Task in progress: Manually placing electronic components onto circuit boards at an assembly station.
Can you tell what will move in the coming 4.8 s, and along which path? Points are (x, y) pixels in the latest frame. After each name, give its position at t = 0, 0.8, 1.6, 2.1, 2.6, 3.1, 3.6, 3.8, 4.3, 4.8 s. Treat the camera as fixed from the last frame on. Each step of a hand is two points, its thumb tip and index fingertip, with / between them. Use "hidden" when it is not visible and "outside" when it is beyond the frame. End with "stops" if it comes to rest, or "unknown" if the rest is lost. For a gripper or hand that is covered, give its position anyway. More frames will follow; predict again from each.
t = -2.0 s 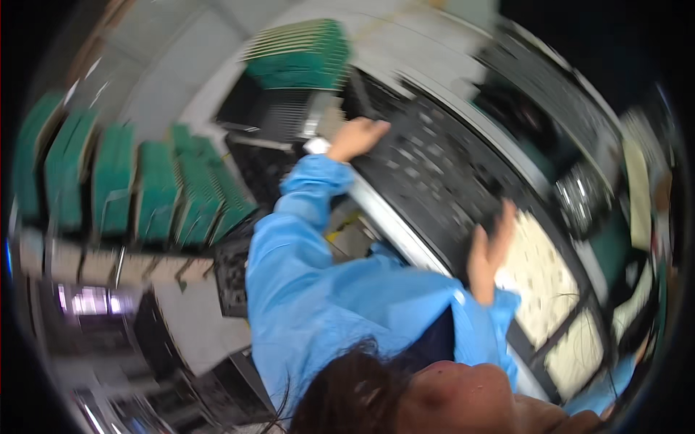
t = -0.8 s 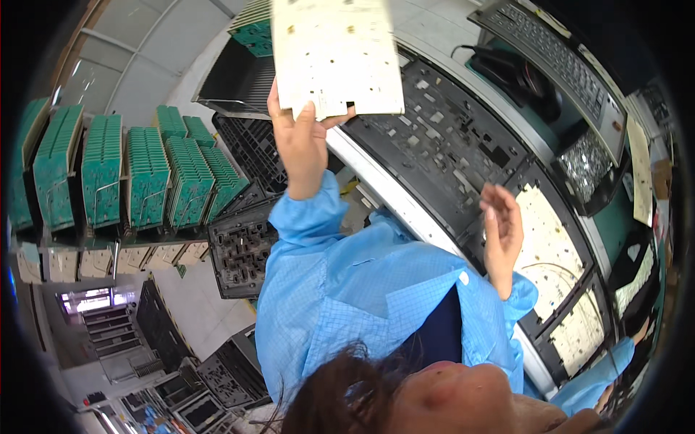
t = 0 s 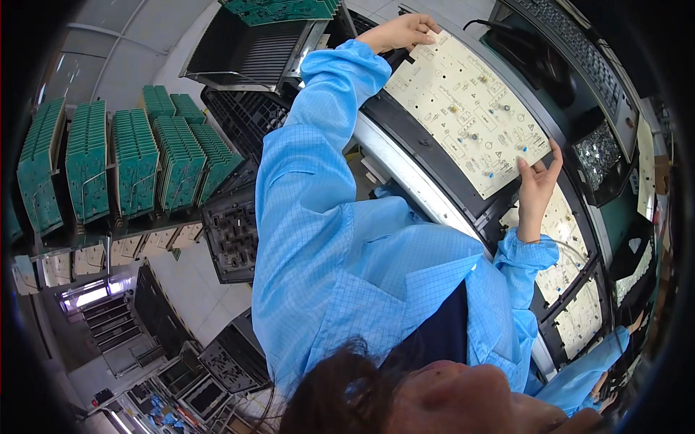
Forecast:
cream circuit board with green underside: (467, 112) (456, 118) stops
left hand: (433, 41)/(439, 32) (419, 52)/(429, 44) (417, 148)/(420, 142) (422, 137)/(432, 137) (384, 105)/(376, 97) (388, 83)/(386, 72) (400, 77)/(403, 68) (420, 59)/(420, 48) (415, 55)/(427, 51) (435, 54)/(438, 51)
right hand: (522, 155)/(551, 138) (515, 154)/(537, 133) (525, 156)/(528, 154) (528, 137)/(535, 142) (486, 191)/(483, 169) (475, 193)/(476, 172) (472, 195)/(475, 174) stops

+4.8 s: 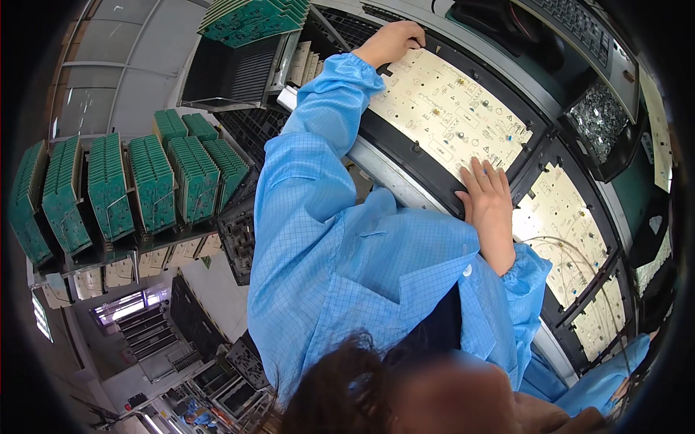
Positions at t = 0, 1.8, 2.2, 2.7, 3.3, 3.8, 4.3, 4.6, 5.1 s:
bunch of small metal components: hidden (584, 104) (571, 108) (500, 133) (487, 134) hidden hidden hidden hidden
left hand: (418, 45)/(421, 41) (373, 76)/(378, 70) (377, 75)/(381, 70) (375, 76)/(382, 72) (379, 75)/(384, 70) (488, 142)/(495, 139) (511, 122)/(513, 119) (514, 116)/(512, 113) (514, 122)/(512, 119)
right hand: (465, 193)/(467, 170) (580, 112)/(578, 102) (576, 103)/(576, 100) (501, 125)/(497, 121) (557, 102)/(554, 95) (595, 117)/(593, 114) (535, 210)/(533, 206) (527, 217)/(526, 212) (526, 219)/(525, 214)

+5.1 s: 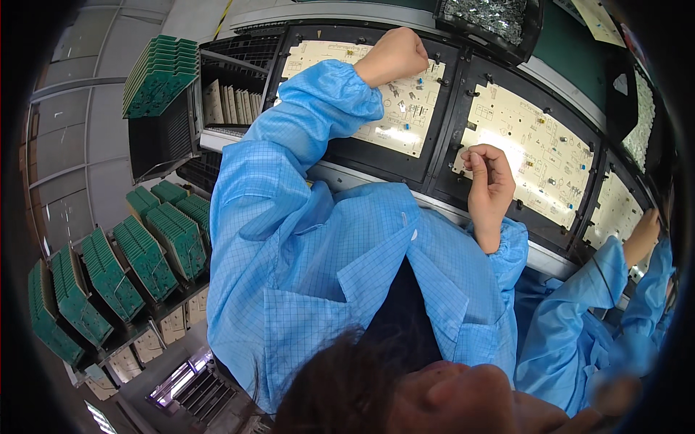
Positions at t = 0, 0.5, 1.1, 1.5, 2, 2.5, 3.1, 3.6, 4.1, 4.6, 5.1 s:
left hand: (423, 62)/(421, 60) (414, 91)/(411, 84) (421, 99)/(421, 94) (406, 69)/(404, 66) (407, 61)/(408, 55) (427, 63)/(428, 59) (431, 70)/(432, 66) (416, 109)/(417, 102) (380, 73)/(384, 66) (411, 100)/(414, 95) (422, 111)/(425, 111)
right hand: (473, 155)/(470, 150) (477, 137)/(476, 129) (452, 64)/(458, 48) (445, 64)/(451, 48) (431, 93)/(431, 88) (434, 95)/(431, 88) (466, 72)/(465, 69) (458, 68)/(468, 58) (429, 80)/(434, 73) (474, 95)/(475, 86) (511, 142)/(511, 134)

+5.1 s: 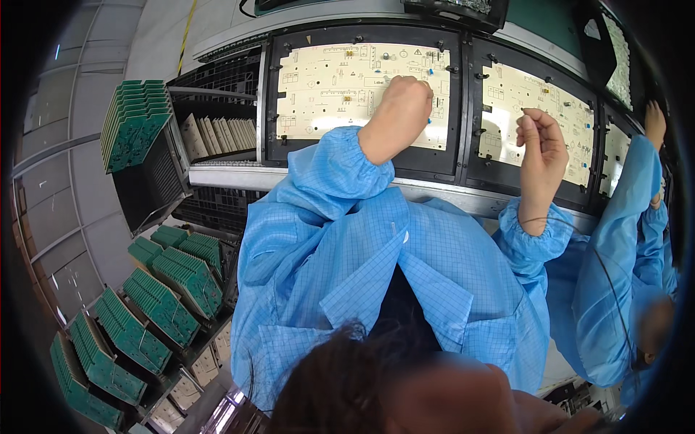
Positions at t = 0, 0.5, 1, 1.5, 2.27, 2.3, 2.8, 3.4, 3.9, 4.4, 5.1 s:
left hand: (425, 102)/(428, 101) (395, 82)/(403, 70) (394, 75)/(400, 69) (388, 71)/(388, 66) (429, 102)/(431, 102) (427, 102)/(429, 100) (407, 83)/(415, 77) (393, 85)/(393, 77) (393, 83)/(391, 74) outside (251, 273)/(244, 293)
right hand: (524, 119)/(522, 111) (454, 102)/(454, 95) (450, 98)/(450, 89) (419, 87)/(420, 81) (487, 106)/(488, 101) (483, 106)/(484, 101) (464, 109)/(464, 103) (456, 103)/(459, 93) (465, 101)/(467, 87) (486, 116)/(487, 110) (407, 104)/(406, 99)

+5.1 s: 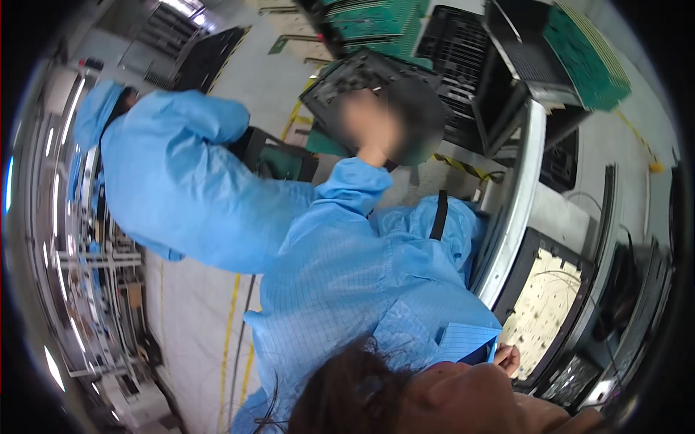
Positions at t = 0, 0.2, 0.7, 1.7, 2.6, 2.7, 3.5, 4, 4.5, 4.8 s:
cream circuit board with green underside: (576, 60) (576, 60) (576, 60) (576, 60) (576, 60) (576, 60) (563, 40) (607, 163) (589, 214) (598, 186)
black carrier tray: (369, 103) (373, 110) (365, 105) (566, 185) (559, 172) (561, 175) (571, 195) stops
left hand: (396, 116)/(373, 98) (343, 137)/(326, 135) (345, 118)/(327, 108) (576, 84)/(566, 89) (576, 91)/(564, 94) (577, 95)/(560, 90) (589, 47)/(580, 24) (565, 77)/(578, 72) (615, 113)/(619, 113) (541, 54)/(531, 43)
right hand: (512, 348)/(514, 346) (513, 333)/(514, 331) (502, 267)/(510, 258) (561, 260)/(573, 248) (571, 240)/(585, 244) (578, 279)/(601, 277) (529, 385)/(544, 374) (537, 361)/(563, 351) (597, 315)/(617, 304) (612, 261)/(626, 255)

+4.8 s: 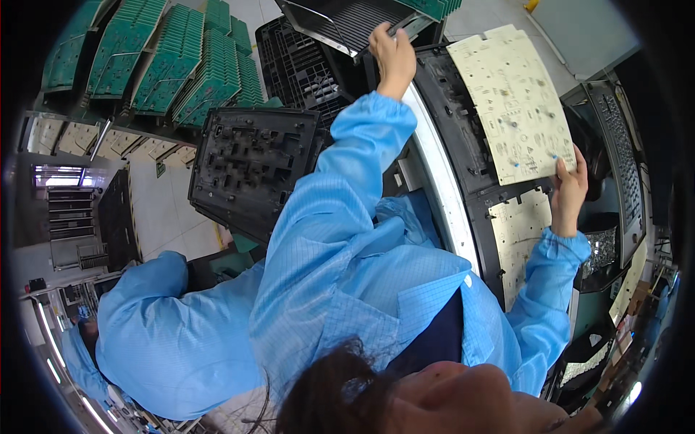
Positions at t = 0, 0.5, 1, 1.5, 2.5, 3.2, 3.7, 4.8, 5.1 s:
cream circuit board with green underside: (513, 105) (485, 111) (477, 110) (486, 118) (487, 119) (482, 118) (483, 121) (493, 124) (495, 122)
black carrier tray: (462, 117) (474, 120) stops
left hand: (404, 30)/(389, 24) (418, 68)/(406, 54) (469, 122)/(471, 97) (210, 12)/(180, 20) (486, 177)/(497, 159) (495, 148)/(498, 126) (502, 130)/(506, 102) (518, 106)/(515, 94) (496, 86)/(495, 78)
right hand: (560, 159)/(569, 144) (533, 153)/(540, 138) (537, 158)/(529, 143) (540, 166)/(539, 150) (549, 181)/(551, 170) (537, 167)/(527, 147) (538, 176)/(528, 145) (543, 157)/(539, 143) (561, 165)/(558, 151)

